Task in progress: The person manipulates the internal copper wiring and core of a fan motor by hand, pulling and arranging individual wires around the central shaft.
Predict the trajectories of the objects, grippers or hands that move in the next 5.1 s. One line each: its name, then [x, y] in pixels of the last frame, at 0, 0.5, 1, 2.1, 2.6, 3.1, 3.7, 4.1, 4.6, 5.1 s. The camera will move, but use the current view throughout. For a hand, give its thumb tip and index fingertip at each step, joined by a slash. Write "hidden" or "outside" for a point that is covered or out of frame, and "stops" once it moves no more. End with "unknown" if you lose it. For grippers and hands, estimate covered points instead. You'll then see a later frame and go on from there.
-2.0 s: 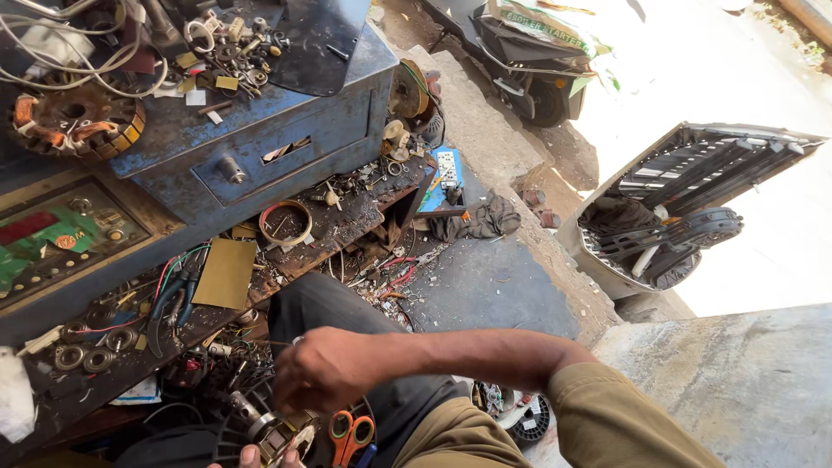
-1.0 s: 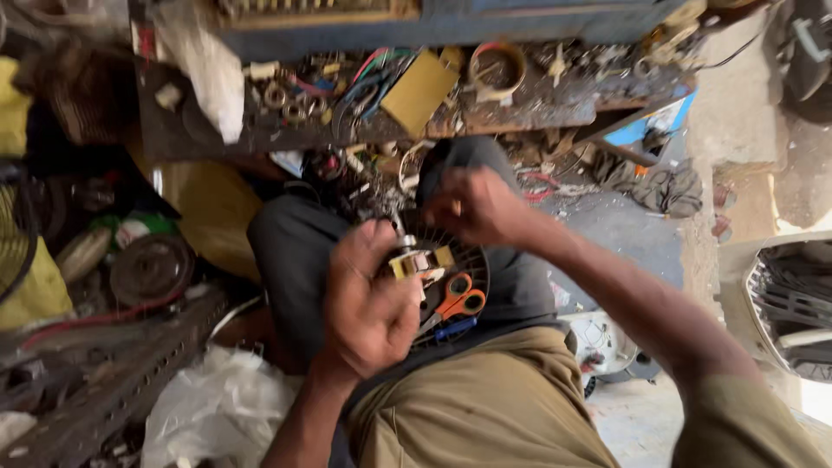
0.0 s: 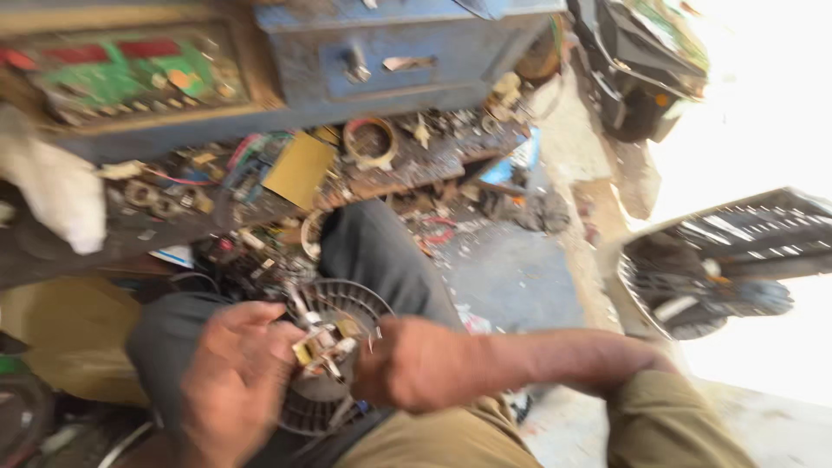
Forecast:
fan motor stator with shaft: [324, 350] [337, 349] [333, 343] [304, 344] [309, 337] [302, 346] [309, 351] [316, 355] [310, 344] [307, 337]
thin copper wire: [326, 275] [329, 258] [331, 238] [355, 295] [308, 261] [338, 362] [347, 366] [292, 276] [309, 283] [325, 291]
left hand: [285, 338]/[277, 316] [317, 308]/[304, 310] [345, 387]/[341, 371] [322, 364]/[315, 338] [305, 336]/[306, 328] [283, 316]/[282, 308] [292, 324]/[289, 312] [312, 307]/[302, 307] [298, 311]/[296, 300] [318, 363]/[315, 344]
right hand: [386, 400]/[380, 390] [321, 281]/[321, 279] [376, 331]/[369, 330] [375, 298]/[380, 293] [389, 379]/[372, 374] [358, 378]/[360, 370] [363, 371]/[364, 367] [308, 282]/[312, 282] [303, 263]/[310, 259] [332, 289]/[334, 280]

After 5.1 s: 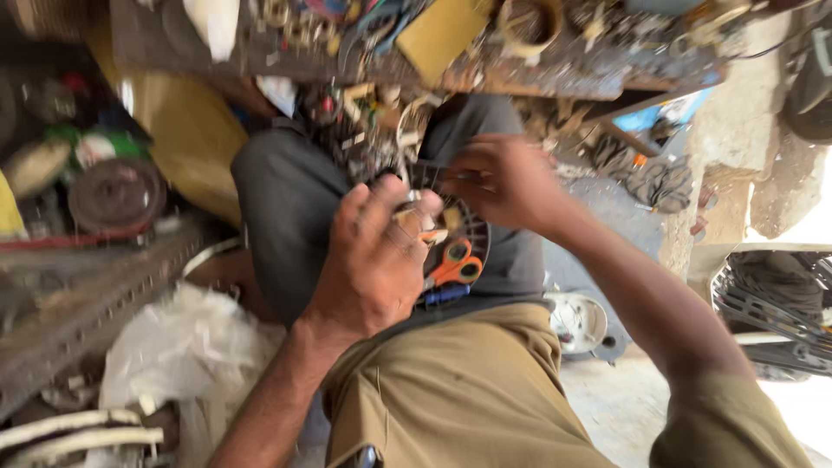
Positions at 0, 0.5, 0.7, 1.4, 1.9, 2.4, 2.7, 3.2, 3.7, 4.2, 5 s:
fan motor stator with shaft: [421, 224] [415, 221] [425, 242] [415, 237] [437, 247] [419, 242] [416, 252] [423, 222] [410, 224] [408, 220] [417, 236]
thin copper wire: [437, 183] [472, 225] hidden hidden hidden [441, 230] [433, 207] [420, 169] [453, 193] hidden hidden
left hand: [423, 253]/[429, 233] [429, 267]/[435, 243] [420, 206]/[418, 191] [422, 199]/[415, 191] [448, 187]/[440, 180] [420, 270]/[430, 248] [422, 199]/[388, 196] [420, 220]/[417, 216] [411, 244]/[422, 229] [407, 244]/[421, 234] [413, 235]/[416, 226]
right hand: [445, 183]/[450, 175] [487, 238]/[483, 227] [425, 151]/[429, 163] [440, 191]/[438, 186] [446, 148]/[444, 133] [457, 238]/[450, 235] [429, 183]/[431, 164] [419, 167]/[425, 157] [466, 194]/[467, 187] [467, 268]/[461, 254] [420, 171]/[419, 166]

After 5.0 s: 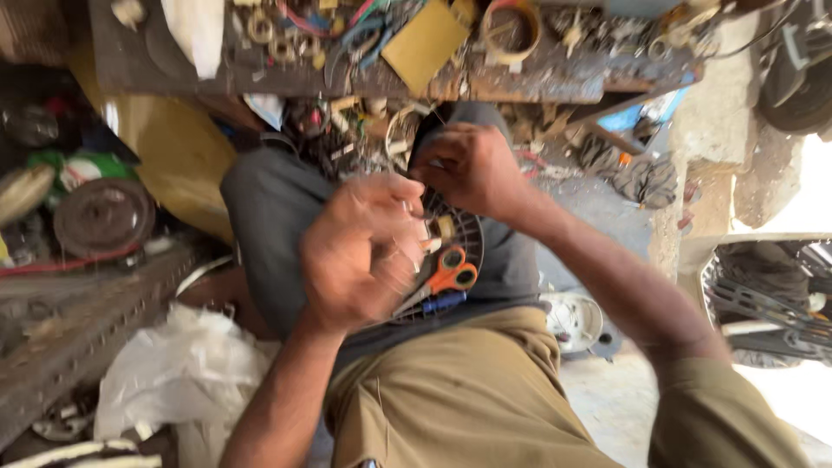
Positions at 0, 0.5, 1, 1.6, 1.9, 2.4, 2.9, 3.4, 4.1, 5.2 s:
fan motor stator with shaft: [421, 231] [419, 206] [416, 210] [417, 223] [408, 239] [425, 218] [421, 209] [419, 207] [414, 220] [411, 230]
thin copper wire: hidden [432, 162] [463, 192] [463, 123] [458, 136] [450, 156] [442, 174] [452, 176] [467, 177] hidden
left hand: [417, 230]/[420, 220] [427, 242]/[419, 239] [415, 240]/[433, 228] [413, 253]/[420, 241] [415, 189]/[403, 184] [423, 205]/[421, 196] [432, 247]/[437, 235] [415, 230]/[415, 208] [423, 248]/[417, 237] [413, 219]/[406, 209]
right hand: [419, 160]/[418, 154] [436, 167]/[442, 159] [482, 201]/[496, 194] [492, 234]/[481, 231] [424, 159]/[421, 151] [429, 132]/[427, 137] [450, 168]/[451, 159] [475, 226]/[481, 222] [474, 175]/[478, 167] [399, 144]/[404, 140]

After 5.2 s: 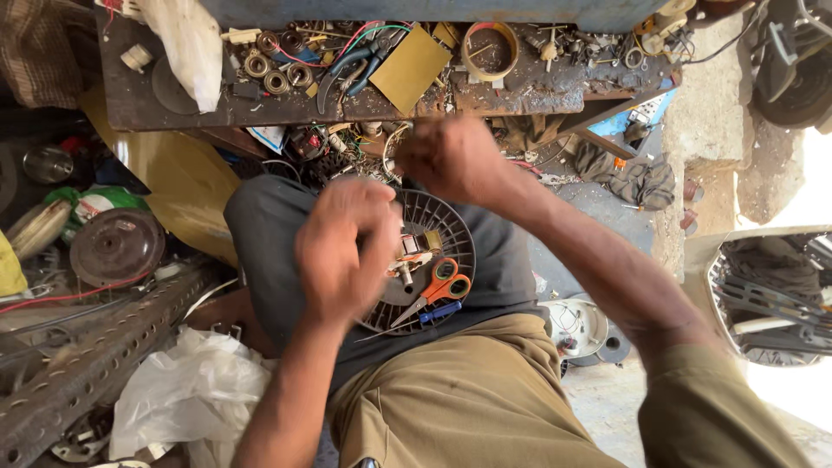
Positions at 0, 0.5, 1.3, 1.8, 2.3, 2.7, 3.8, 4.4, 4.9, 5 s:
fan motor stator with shaft: [410, 248] [417, 240] [420, 238] [411, 249] [415, 245] [419, 235] [412, 231] [406, 234] stops
thin copper wire: hidden [447, 209] [462, 159] [458, 178] [455, 195] [453, 208] hidden hidden [431, 276] [431, 260]
left hand: [411, 237]/[404, 229] [423, 277]/[422, 263] [422, 275]/[424, 263] [407, 202]/[397, 196] [415, 235]/[410, 226] [403, 248]/[412, 235] [394, 224]/[400, 212] [400, 233]/[406, 225] [394, 215]/[396, 209] [409, 255]/[410, 250]
right hand: [400, 170]/[406, 165] [453, 211]/[450, 204] [471, 245]/[464, 236] [420, 159]/[421, 155] [418, 171]/[413, 168] [469, 215]/[472, 210] [478, 292]/[460, 285] [464, 274]/[470, 265] [462, 312]/[465, 307] [490, 255]/[472, 250]

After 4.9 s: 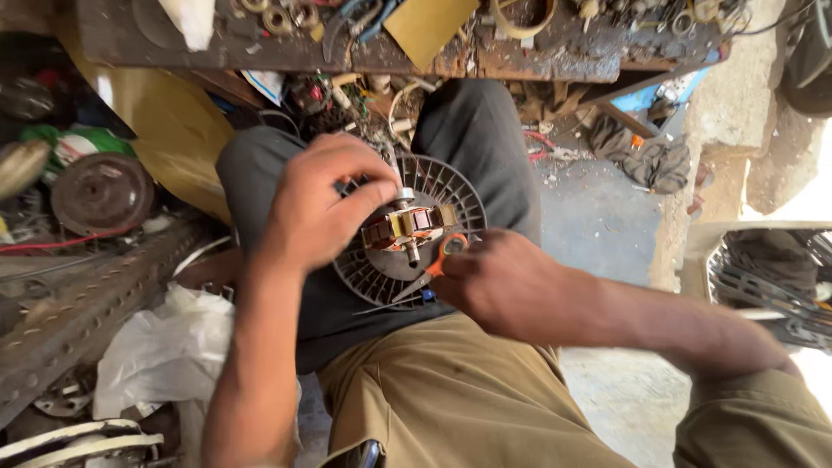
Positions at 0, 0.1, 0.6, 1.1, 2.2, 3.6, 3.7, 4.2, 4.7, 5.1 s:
fan motor stator with shaft: [408, 225] [415, 224] [415, 225] [395, 229] [411, 241] [420, 239] [408, 232] [419, 231] [423, 240] [421, 228]
thin copper wire: [435, 266] [436, 250] [440, 159] hidden hidden hidden hidden [413, 127] hidden hidden
left hand: [401, 201]/[403, 194] [417, 247]/[419, 241] [408, 194]/[410, 187] [404, 177]/[398, 168] [420, 196]/[405, 186] [423, 195]/[407, 186] [411, 195]/[409, 181] [426, 187]/[414, 176] [425, 232]/[422, 219] [423, 254]/[429, 237]
right hand: [466, 305]/[469, 300] [500, 248]/[482, 242] [462, 270]/[464, 262] [433, 239]/[437, 227] [432, 193]/[425, 174] [425, 146]/[421, 142] [436, 261]/[444, 257] [438, 165]/[437, 157] [416, 160]/[416, 158] [486, 218]/[486, 213]

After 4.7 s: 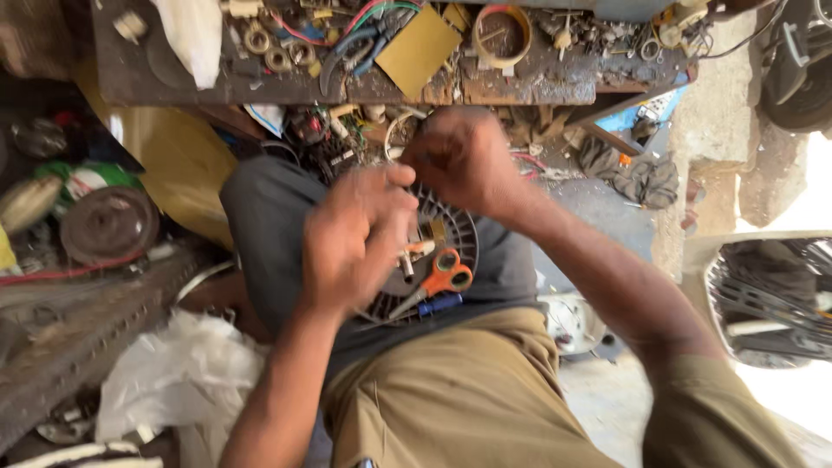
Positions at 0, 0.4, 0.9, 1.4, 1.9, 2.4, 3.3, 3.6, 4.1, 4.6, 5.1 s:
fan motor stator with shaft: [411, 238] [409, 226] [408, 219] [407, 221] [405, 236] [419, 230] [427, 232] [424, 231] [423, 226] [411, 235] [413, 228]
thin copper wire: hidden hidden hidden [416, 258] [420, 218] [423, 177] hidden hidden hidden [433, 274] [423, 185]
left hand: [413, 230]/[410, 217] [411, 251]/[417, 235] [393, 210]/[394, 196] [405, 183]/[405, 173] [417, 190]/[402, 181] [422, 259]/[423, 248] [422, 251]/[420, 240] [411, 242]/[410, 232] [430, 260]/[437, 247] [404, 201]/[400, 191] [420, 258]/[417, 247]
right hand: [403, 159]/[404, 158] [474, 215]/[474, 211] [474, 289]/[454, 281] [439, 265]/[435, 257] [418, 183]/[418, 176] [432, 170]/[429, 167] [442, 245]/[447, 224] [449, 229]/[429, 199] [486, 248]/[495, 232] [449, 293]/[450, 284] [423, 187]/[424, 184]

